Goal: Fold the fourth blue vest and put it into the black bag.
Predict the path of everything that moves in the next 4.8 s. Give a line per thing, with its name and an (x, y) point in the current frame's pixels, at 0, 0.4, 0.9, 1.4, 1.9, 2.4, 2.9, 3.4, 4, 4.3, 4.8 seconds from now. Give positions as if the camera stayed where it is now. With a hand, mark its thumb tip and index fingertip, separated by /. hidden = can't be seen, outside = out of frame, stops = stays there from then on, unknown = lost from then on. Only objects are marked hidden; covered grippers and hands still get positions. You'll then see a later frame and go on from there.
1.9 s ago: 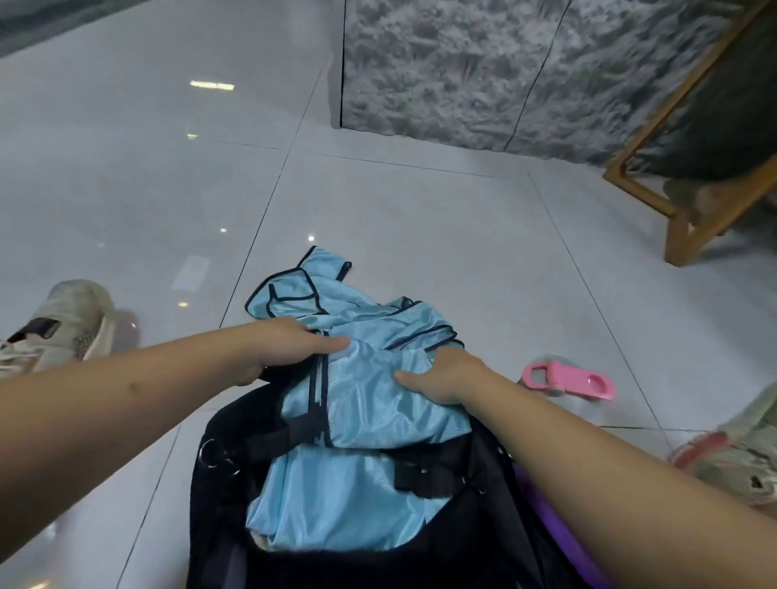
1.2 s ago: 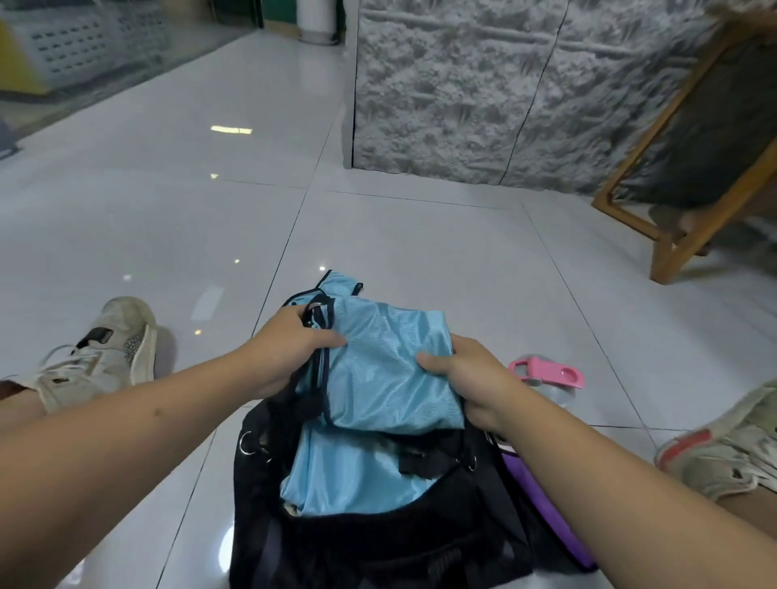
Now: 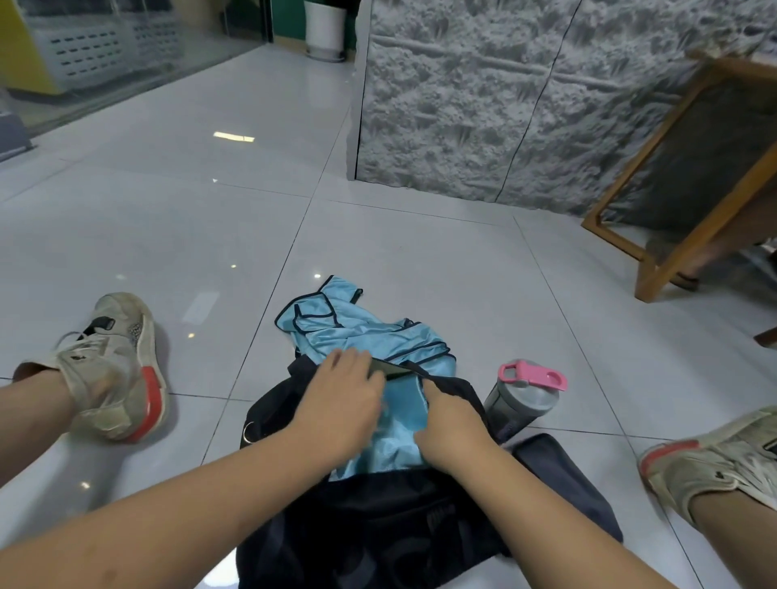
light blue vest with black trim: (391, 435) (401, 440) (390, 447) (370, 439) (395, 430) (389, 426) (369, 443) (363, 420) stops
light blue vest with black trim: (379, 340) (379, 340) (379, 340) (379, 340) (379, 340) (379, 340) (379, 340) (379, 340) (379, 340) (380, 338) (363, 322)
black duffel bag: (370, 492) (370, 492) (370, 492) (370, 492) (367, 498) (360, 492) (361, 494) (373, 463) (368, 371) stops
left hand: (386, 408)/(377, 392) (404, 456)/(413, 414) (385, 450)/(386, 412) (386, 450)/(385, 398) (372, 442)/(387, 397) (370, 440)/(390, 394) (360, 427)/(366, 390) (384, 351)/(386, 349) (371, 352)/(368, 339) (368, 343)/(358, 337) (375, 306)/(373, 300)
right hand: (426, 432)/(422, 385) (429, 451)/(416, 374) (432, 491)/(416, 384) (394, 453)/(392, 429) (301, 505)/(328, 519) (296, 501)/(285, 504) (400, 446)/(396, 432) (402, 359)/(397, 367) (398, 350)/(407, 344) (400, 328)/(398, 327) (385, 342)/(383, 333)

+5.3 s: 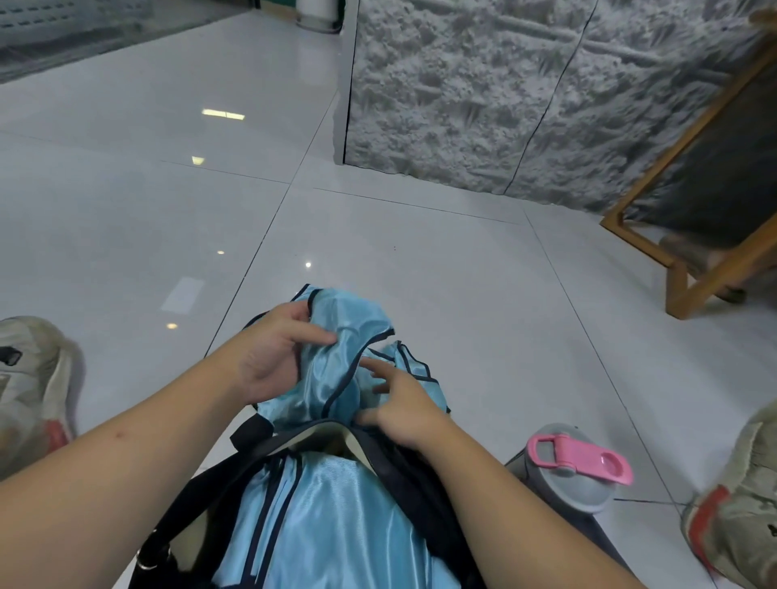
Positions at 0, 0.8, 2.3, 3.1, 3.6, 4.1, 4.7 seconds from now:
light blue vest with black trim: (340, 358) (324, 347) (316, 312) (364, 329) (383, 358) (369, 348) (394, 356)
left hand: (334, 347)/(351, 326) (356, 282)/(356, 269) outside (458, 183)/(432, 174) (432, 20)/(459, 65) (432, 87)/(440, 89) (306, 398)/(306, 392)
right hand: (356, 422)/(348, 363) (332, 343)/(345, 362) (408, 279)/(392, 261) (449, 69)/(432, 76) (442, 125)/(403, 91) (462, 57)/(441, 78) (468, 61)/(441, 74)

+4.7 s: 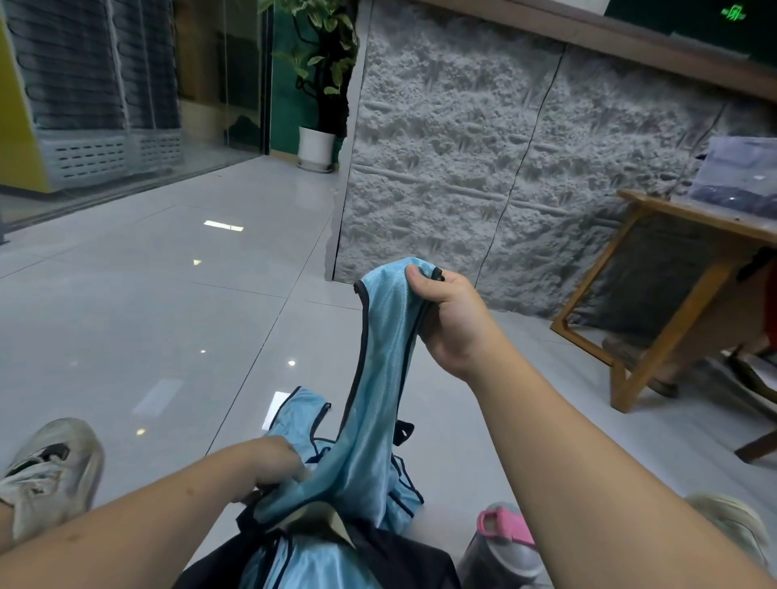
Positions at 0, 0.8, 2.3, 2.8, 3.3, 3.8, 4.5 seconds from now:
light blue vest with black trim: (364, 431) (363, 422) (374, 353) (367, 351) (363, 359) (385, 361) (394, 377)
left hand: (301, 480)/(299, 477) (283, 313)/(292, 296) (369, 162)/(373, 163) (430, 162)/(447, 157) (425, 161)/(426, 148) (418, 202)/(385, 206) (377, 340)/(411, 315)
right hand: (402, 275)/(390, 278) (502, 252)/(479, 255) (505, 169)/(501, 162) (407, 155)/(418, 132) (378, 167)/(358, 151) (419, 156)/(412, 163) (441, 171)/(425, 180)

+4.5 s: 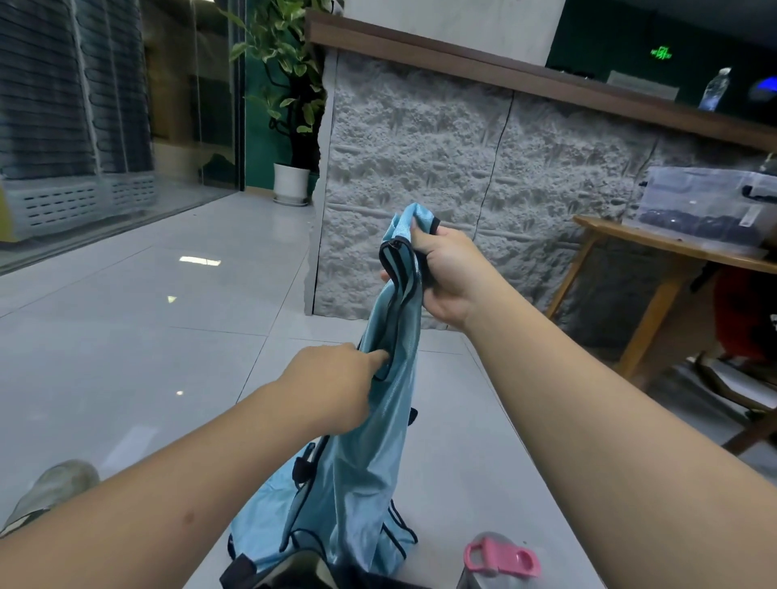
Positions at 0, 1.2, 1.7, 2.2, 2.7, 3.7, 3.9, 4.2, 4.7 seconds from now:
light blue vest with black trim: (370, 419) (393, 408) (357, 388) (347, 423) (338, 423) (349, 462) (336, 473) (347, 499) (336, 508)
left hand: (354, 384)/(385, 356) (380, 406)/(347, 395) (348, 367)/(354, 344) (337, 344)/(354, 353) (330, 313)/(353, 336) (326, 366)/(335, 368) (324, 403)/(333, 398) (304, 462)/(307, 466) (311, 450)/(305, 471)
right hand: (402, 226)/(388, 235) (444, 253)/(435, 264) (457, 233)/(447, 246) (431, 301)/(397, 324) (379, 400)/(365, 402) (374, 391)/(370, 379) (387, 452)/(369, 427) (392, 446)/(397, 437) (407, 473)/(416, 486)

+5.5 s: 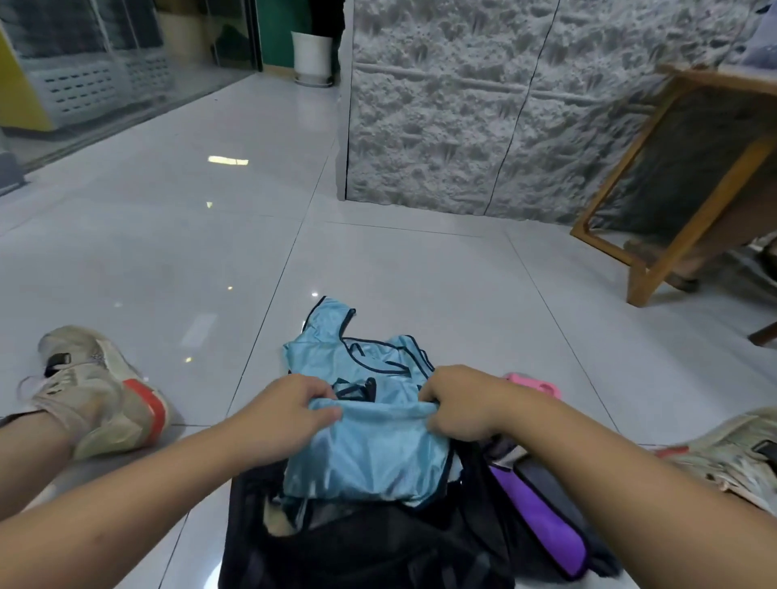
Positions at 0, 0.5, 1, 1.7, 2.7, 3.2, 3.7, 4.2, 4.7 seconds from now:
light blue vest with black trim: (368, 449) (362, 441) (361, 437) (356, 452) (379, 453) (380, 466) (377, 460) (372, 459) (376, 484)
left hand: (342, 399)/(333, 410) (350, 366)/(318, 361) (351, 413)/(345, 413) (327, 433)/(322, 420) (362, 444)/(356, 401) (407, 469)/(404, 430) (410, 472)/(399, 429) (418, 494)/(403, 428) (378, 464)/(376, 417)
right hand: (442, 414)/(449, 413) (397, 359)/(417, 361) (385, 428)/(407, 426) (386, 459)/(376, 455) (382, 457)/(404, 457) (430, 460)/(429, 432) (438, 487)/(426, 408) (413, 498)/(408, 419) (377, 481)/(375, 419)

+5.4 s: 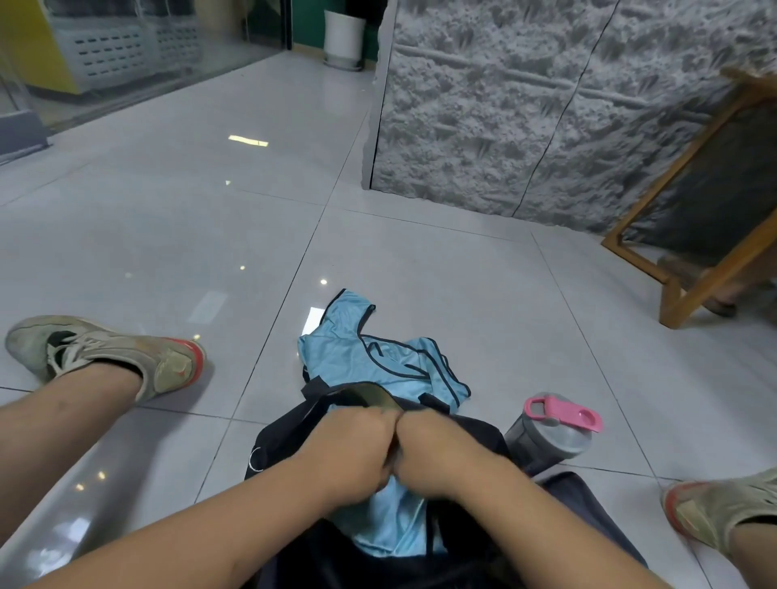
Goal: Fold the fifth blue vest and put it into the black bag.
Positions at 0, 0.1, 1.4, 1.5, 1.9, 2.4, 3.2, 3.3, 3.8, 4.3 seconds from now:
light blue vest with black trim: (374, 358) (374, 358) (369, 375) (368, 376) (363, 372) (370, 351) (421, 297) (426, 298) (403, 297) (423, 282)
black duffel bag: (386, 510) (390, 505) (377, 413) stops
left hand: (394, 434)/(399, 416) (400, 375)/(412, 360) (364, 344)/(351, 344) (360, 345)/(351, 345) (380, 332)/(365, 334) (370, 311)/(368, 292) (425, 218)/(434, 211) (436, 215)/(443, 210) (416, 222)/(424, 218) (447, 191)/(461, 170)
right hand: (403, 446)/(402, 444) (419, 392)/(410, 400) (387, 395)/(393, 399) (392, 379)/(390, 383) (385, 376)/(376, 372) (396, 315)/(395, 328) (467, 209)/(489, 234) (484, 207)/(501, 220) (498, 238)/(498, 236) (490, 205)/(475, 198)

